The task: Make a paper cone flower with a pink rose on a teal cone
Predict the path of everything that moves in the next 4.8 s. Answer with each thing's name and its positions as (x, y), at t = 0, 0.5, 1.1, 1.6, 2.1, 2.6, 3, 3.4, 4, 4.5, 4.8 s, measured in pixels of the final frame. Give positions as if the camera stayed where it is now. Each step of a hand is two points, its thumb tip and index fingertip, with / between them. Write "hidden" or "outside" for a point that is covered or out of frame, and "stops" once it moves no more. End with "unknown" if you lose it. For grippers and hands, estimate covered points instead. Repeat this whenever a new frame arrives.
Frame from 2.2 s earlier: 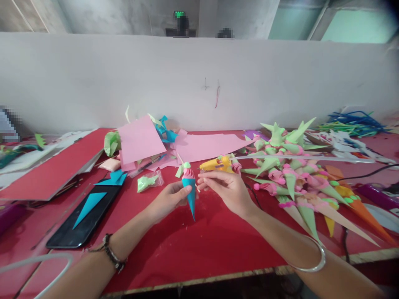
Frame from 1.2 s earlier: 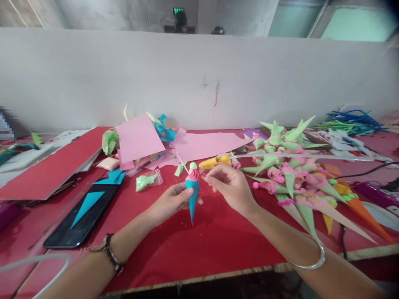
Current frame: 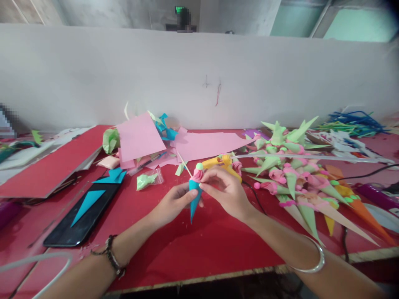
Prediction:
teal paper cone with pink rose: (195, 193) (193, 188) (192, 194) (183, 177) (186, 185) (183, 187) (184, 187) (179, 183) (181, 184) (184, 187) (185, 187)
left hand: (198, 192)/(201, 199) (193, 188)/(201, 189) (188, 192)/(201, 190) (180, 172)/(192, 174) (195, 189)/(190, 194) (195, 186)/(193, 195) (194, 185)/(190, 194) (192, 182)/(190, 187) (194, 183)/(191, 189) (196, 185)/(193, 196) (197, 186)/(193, 197)
right hand: (202, 185)/(203, 184) (206, 178)/(206, 179) (194, 201)/(192, 196) (201, 186)/(199, 184) (199, 190)/(193, 189) (198, 190)/(195, 188) (202, 190)/(200, 194) (202, 186)/(202, 185) (207, 178)/(199, 173) (206, 178)/(200, 174) (203, 182)/(203, 181)

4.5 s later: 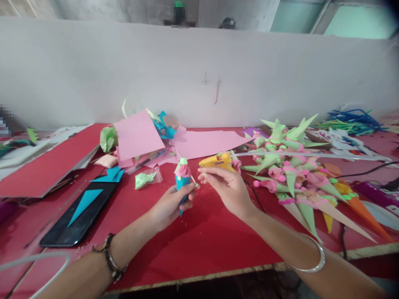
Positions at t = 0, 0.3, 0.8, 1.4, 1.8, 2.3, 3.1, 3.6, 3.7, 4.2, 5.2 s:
teal paper cone with pink rose: (183, 185) (184, 185) (184, 186) (186, 186) (189, 190) (190, 192) (190, 190) (189, 189) (190, 190) (190, 192) (192, 193)
left hand: (195, 183)/(192, 194) (196, 185)/(192, 196) (197, 185)/(192, 196) (199, 186)/(194, 199) (202, 190)/(196, 206) (203, 192)/(196, 209) (203, 192)/(196, 207) (203, 192)/(194, 209) (204, 192)/(192, 210) (205, 196)/(194, 212) (206, 200)/(195, 214)
right hand: (205, 176)/(199, 172) (202, 181)/(202, 180) (203, 180)/(200, 178) (203, 180)/(198, 177) (201, 188)/(192, 186) (200, 187)/(193, 186) (200, 189)/(194, 188) (196, 189)/(195, 187) (195, 190)/(198, 182) (194, 194)/(191, 180) (191, 195)/(191, 186)

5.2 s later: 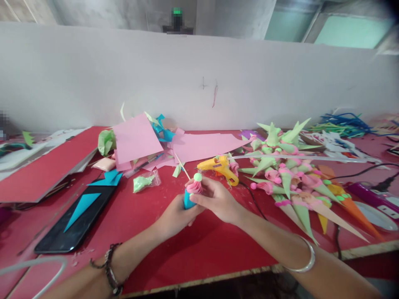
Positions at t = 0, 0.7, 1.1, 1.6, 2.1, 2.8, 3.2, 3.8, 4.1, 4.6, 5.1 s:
teal paper cone with pink rose: (190, 197) (188, 197) (187, 194) (173, 190) (180, 186) (178, 187) (174, 184) (177, 184) (181, 186) (187, 189) (189, 192)
small lump of light green clay: hidden hidden hidden (193, 187) (194, 186) (192, 186) (190, 186) (194, 190) (195, 197) (198, 202) (202, 207)
left hand: (204, 203)/(193, 218) (204, 201)/(192, 217) (200, 195)/(190, 212) (191, 187)/(188, 193) (193, 189)/(194, 190) (193, 187)/(187, 198) (189, 184)/(186, 194) (192, 186)/(185, 199) (195, 192)/(195, 203) (198, 197)/(198, 210) (202, 201)/(197, 213)
right hand: (190, 199)/(189, 190) (192, 198)/(185, 186) (192, 192)/(187, 179) (196, 190)/(190, 187) (198, 188)/(195, 188) (197, 188)/(196, 191) (206, 175)/(202, 176) (203, 179)/(200, 184) (204, 178)/(197, 175) (204, 179)/(199, 175) (205, 182)/(199, 177)

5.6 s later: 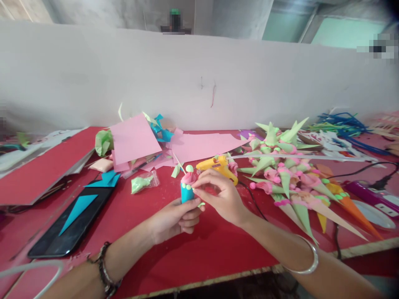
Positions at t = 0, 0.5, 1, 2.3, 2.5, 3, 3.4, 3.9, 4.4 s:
teal paper cone with pink rose: (187, 193) (188, 193) (188, 193) (177, 186) stops
small lump of light green clay: (201, 205) (203, 207) (203, 207) hidden hidden hidden hidden (192, 193) (193, 195)
left hand: (201, 200)/(192, 213) (202, 202)/(193, 213) (202, 202)/(195, 214) (191, 187)/(182, 200) (192, 188)/(184, 200) (192, 189)/(189, 197) (191, 188)/(187, 197) (192, 188)/(189, 199) (193, 191)/(194, 201)
right hand: (196, 190)/(193, 189) (194, 191)/(196, 177) (192, 193)/(189, 180) (194, 191)/(192, 191) (197, 190)/(194, 191) (196, 191)/(193, 194) (207, 175)/(204, 177) (199, 186)/(199, 186) (204, 178)/(197, 175)

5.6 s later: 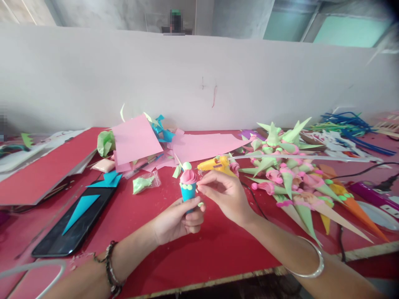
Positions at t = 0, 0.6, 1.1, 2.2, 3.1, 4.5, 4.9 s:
teal paper cone with pink rose: (188, 192) (190, 196) (190, 197) (194, 197) (198, 205) stops
small lump of light green clay: (201, 204) (205, 212) (206, 215) hidden hidden hidden hidden
left hand: (201, 199)/(202, 211) (205, 204)/(204, 218) (207, 208)/(206, 221) (208, 204)/(194, 214) (210, 216)/(201, 223) (212, 219)/(199, 227) (209, 215)/(203, 223)
right hand: (200, 187)/(199, 186) (198, 190)/(195, 188) (195, 194)/(190, 176) (194, 197)/(189, 176) (197, 207)/(197, 198) (200, 218)/(196, 202) (199, 214)/(192, 195)

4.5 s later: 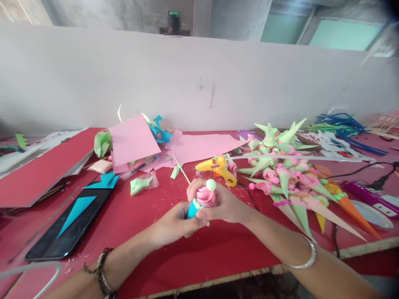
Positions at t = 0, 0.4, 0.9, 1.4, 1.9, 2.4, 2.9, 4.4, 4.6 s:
teal paper cone with pink rose: (196, 207) (195, 205) (180, 187) (177, 185) (178, 187) (170, 183) (176, 186) (185, 192) (185, 190)
small lump of light green clay: hidden hidden (192, 193) (190, 191) (188, 189) (186, 187) (192, 195) (199, 204) (199, 203)
left hand: (209, 219)/(197, 228) (206, 215)/(200, 223) (191, 189)/(183, 202) (190, 188)/(181, 200) (192, 191)/(185, 202) (186, 185)/(184, 196) (190, 191)/(186, 203) (199, 200)/(189, 210) (198, 199)/(191, 210)
right hand: (197, 218)/(193, 202) (195, 215)/(189, 196) (191, 196)/(189, 194) (195, 192)/(188, 192) (197, 195)/(197, 198) (202, 182)/(201, 184) (196, 190)/(197, 193) (199, 183)/(195, 181) (198, 186)/(196, 183)

